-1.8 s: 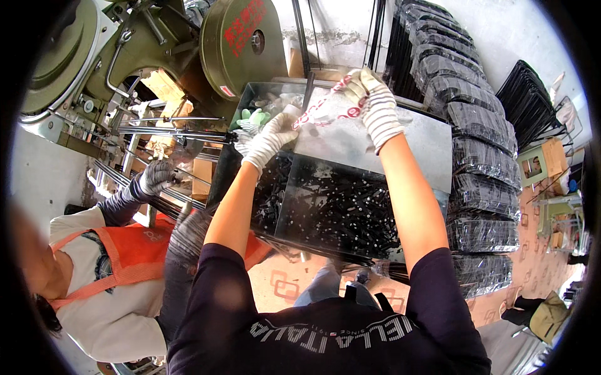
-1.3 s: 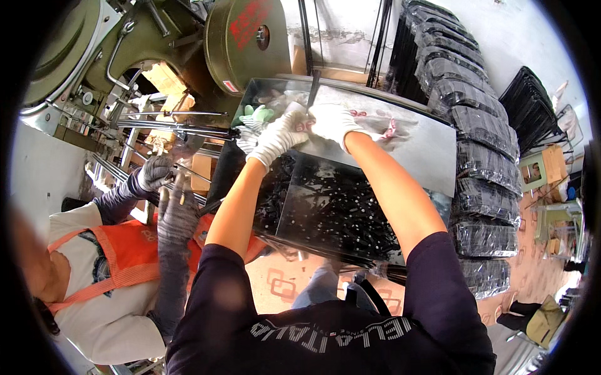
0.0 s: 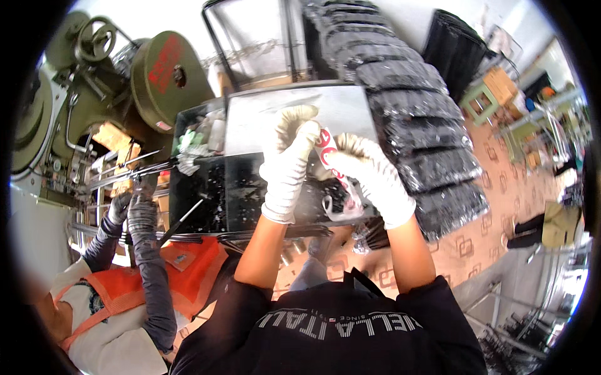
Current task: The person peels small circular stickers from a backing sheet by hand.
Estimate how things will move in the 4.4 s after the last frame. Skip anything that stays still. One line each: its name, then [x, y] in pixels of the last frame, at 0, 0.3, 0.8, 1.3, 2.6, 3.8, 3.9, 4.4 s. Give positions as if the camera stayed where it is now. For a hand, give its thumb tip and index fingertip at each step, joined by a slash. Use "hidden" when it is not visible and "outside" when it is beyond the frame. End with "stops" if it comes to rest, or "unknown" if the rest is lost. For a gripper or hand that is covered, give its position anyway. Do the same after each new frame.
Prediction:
white backing strip of red stickers: [336, 169] [456, 255] [503, 317] [512, 276] [456, 199] [500, 194] [503, 193] [511, 185]
round red number sticker: [323, 138] [469, 233] [512, 313] [520, 297] hidden hidden hidden [465, 202]
round red number sticker: hidden hidden hidden [518, 275] hidden [498, 193] [501, 193] hidden
left hand: [313, 126]/[312, 113] [454, 249]/[466, 234] [507, 316]/[510, 304] [510, 295]/[533, 264] [462, 212]/[462, 204] [495, 186]/[494, 175] [500, 184]/[498, 175] [524, 199]/[513, 188]
right hand: [332, 158]/[325, 155] [460, 243]/[452, 236] [507, 311]/[506, 307] [513, 277]/[516, 268] [458, 197]/[455, 195] [501, 181]/[493, 177] [504, 180]/[497, 177] [525, 135]/[522, 135]

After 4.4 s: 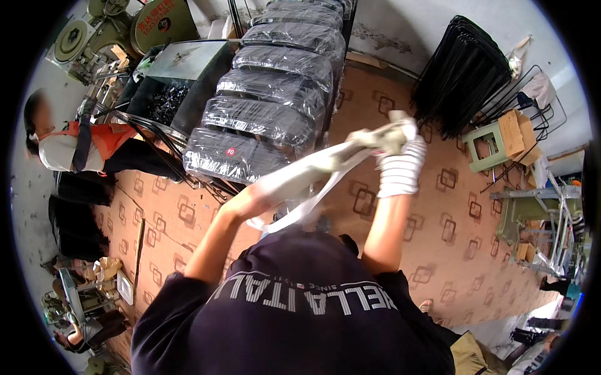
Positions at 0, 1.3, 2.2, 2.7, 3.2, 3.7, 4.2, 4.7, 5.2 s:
white backing strip of red stickers: [333, 180] [291, 206] [372, 107] [365, 91] [308, 67] [287, 60] [298, 64] [301, 70] [320, 41]
white knit work glove: [347, 152] [283, 198] [356, 93] [335, 82] [303, 72] [308, 62] [312, 66] [308, 66] [312, 54]
round red number sticker: hidden [297, 196] hidden hidden [256, 112] stops
round red number sticker: hidden hidden hidden hidden hidden [274, 54] [289, 61] [284, 72] [276, 75]
left hand: [282, 185]/[307, 173] [282, 196]/[286, 192] [251, 114]/[248, 113] [275, 121]/[259, 117] [305, 67]/[284, 59] [270, 58]/[269, 54] [292, 62]/[286, 62] [279, 72]/[281, 73] [266, 90]/[264, 89]
right hand: [420, 118]/[407, 114] [298, 178]/[295, 163] [359, 87]/[353, 89] [342, 58]/[335, 63] [292, 49]/[288, 54] [285, 53]/[283, 54] [295, 61]/[291, 62] [302, 66]/[297, 70] [315, 36]/[309, 38]

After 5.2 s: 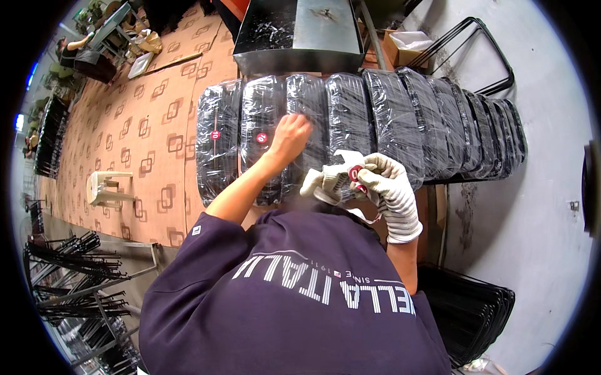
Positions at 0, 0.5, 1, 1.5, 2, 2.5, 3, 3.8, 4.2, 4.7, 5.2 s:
white backing strip of red stickers: [358, 180] [348, 166] [329, 165] [365, 170] [371, 157] [369, 179] [367, 189] [389, 185] [375, 177] [382, 199] [397, 190]
white knit work glove: [332, 178] [328, 171] [329, 183] [341, 194] [368, 186] [353, 183] [354, 180] [376, 182] [377, 194] [374, 184] [388, 187]
round red number sticker: [356, 172] [346, 158] [328, 149] [365, 153] [372, 146] [372, 160] [359, 151] [354, 131] stops
round red number sticker: hidden hidden hidden hidden hidden hidden hidden [388, 170] [377, 160] [387, 183] [396, 167]
left hand: [308, 130]/[307, 128] [304, 147]/[305, 141] [327, 135]/[330, 131] [366, 166]/[373, 128] [367, 151]/[377, 117] [364, 165]/[373, 158] [356, 145]/[359, 150] [357, 149]/[355, 141] [376, 150]/[380, 144] [386, 183]/[390, 177] [401, 162]/[400, 168]
right hand: [361, 171]/[360, 164] [353, 158]/[352, 153] [344, 171]/[341, 170] [377, 171]/[360, 175] [370, 163]/[369, 152] [370, 168]/[368, 162] [368, 186]/[365, 175] [394, 168]/[389, 171] [381, 173]/[376, 174] [385, 187]/[385, 180] [398, 190]/[393, 189]

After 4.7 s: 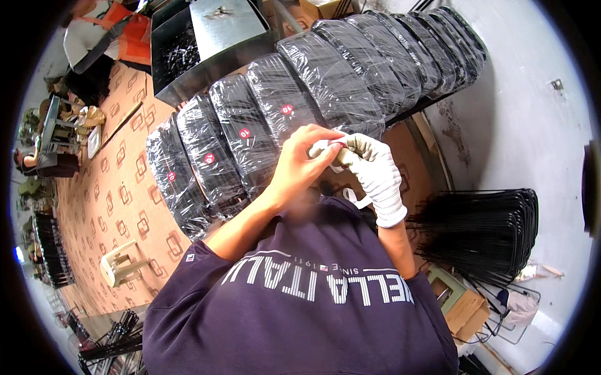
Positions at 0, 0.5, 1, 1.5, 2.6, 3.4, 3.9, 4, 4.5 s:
white backing strip of red stickers: [340, 164] [352, 147] [398, 135] [417, 142] [418, 91] [432, 69] [451, 57] [450, 56] [447, 49]
white knit work glove: [325, 153] [341, 148] [388, 140] [414, 146] [426, 87] [427, 73] [441, 57] [441, 50] [452, 42]
round red number sticker: [340, 144] [345, 123] [345, 102] [345, 85] stops
round red number sticker: hidden [350, 145] [395, 131] [412, 128] [385, 65] [380, 58] stops
round red number sticker: hidden hidden hidden hidden [429, 83] [436, 57] [456, 46] [453, 44] [447, 31]
left hand: [335, 146]/[338, 137] [344, 116]/[348, 122] [342, 94]/[340, 86] [406, 126]/[406, 111] [386, 62]/[386, 65] [406, 64]/[403, 64] [441, 51]/[441, 39] [440, 50]/[438, 36] [431, 42]/[429, 24]
right hand: [337, 151]/[335, 143] [352, 147]/[347, 148] [398, 131]/[395, 135] [421, 128]/[414, 135] [425, 91]/[421, 93] [433, 63]/[428, 64] [444, 46]/[437, 47] [448, 42]/[442, 40] [450, 45]/[444, 47]

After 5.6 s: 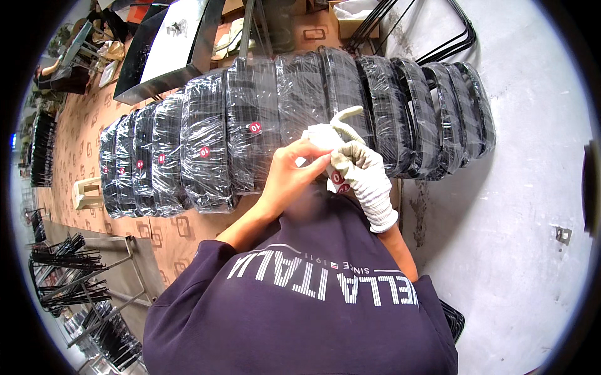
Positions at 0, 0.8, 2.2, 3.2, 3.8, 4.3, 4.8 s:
white backing strip of red stickers: [336, 174] [368, 173] [367, 179] [397, 172] [364, 184] [386, 195] [447, 181]
white knit work glove: [331, 134] [351, 141] [369, 151] [374, 156] [363, 176] [371, 182] [445, 172]
round red number sticker: [333, 152] hidden [309, 123] stops
round red number sticker: hidden [372, 179] [366, 170] [352, 109] stops
round red number sticker: hidden hidden hidden [403, 163] [373, 169] [389, 141] [397, 134]
round red number sticker: hidden hidden hidden hidden hidden [392, 187] [450, 173]
left hand: [327, 159]/[329, 149] [309, 131]/[310, 122] [366, 161]/[369, 168] [349, 141]/[352, 133] [375, 173]/[378, 167] [387, 137]/[388, 142] [390, 130]/[388, 124]
right hand: [333, 155]/[331, 156] [373, 155]/[370, 155] [362, 177]/[359, 167] [399, 166]/[397, 169] [372, 178]/[372, 162] [392, 192]/[388, 187] [451, 177]/[447, 172]

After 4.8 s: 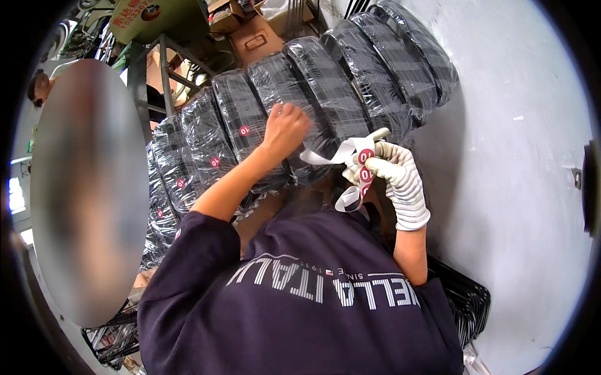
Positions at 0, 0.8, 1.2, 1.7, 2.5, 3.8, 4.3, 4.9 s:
white backing strip of red stickers: [364, 167] [366, 169] [366, 161] [393, 147] [379, 144] [413, 147] [395, 140] [390, 124]
white knit work glove: [359, 157] [374, 156] [374, 156] [383, 158] [382, 160] [395, 159] [403, 160] [392, 161]
round red number sticker: [285, 138] [306, 117] stops
round red number sticker: [365, 157] [362, 144] [339, 115] [340, 90] [346, 89] stops
round red number sticker: hidden hidden [368, 149] [399, 133] [383, 123] [394, 76] stops
left hand: [306, 125]/[302, 119] [361, 143]/[362, 140] [336, 108]/[341, 113] [346, 105]/[344, 99] [373, 123]/[375, 117] [390, 118]/[394, 106] [394, 138]/[407, 114] [389, 129]/[397, 110]
right hand: [369, 160]/[363, 156] [365, 152]/[361, 145] [366, 151]/[364, 143] [397, 135]/[397, 129] [377, 132]/[375, 124] [418, 140]/[416, 134] [407, 123]/[399, 126] [395, 126]/[390, 121]

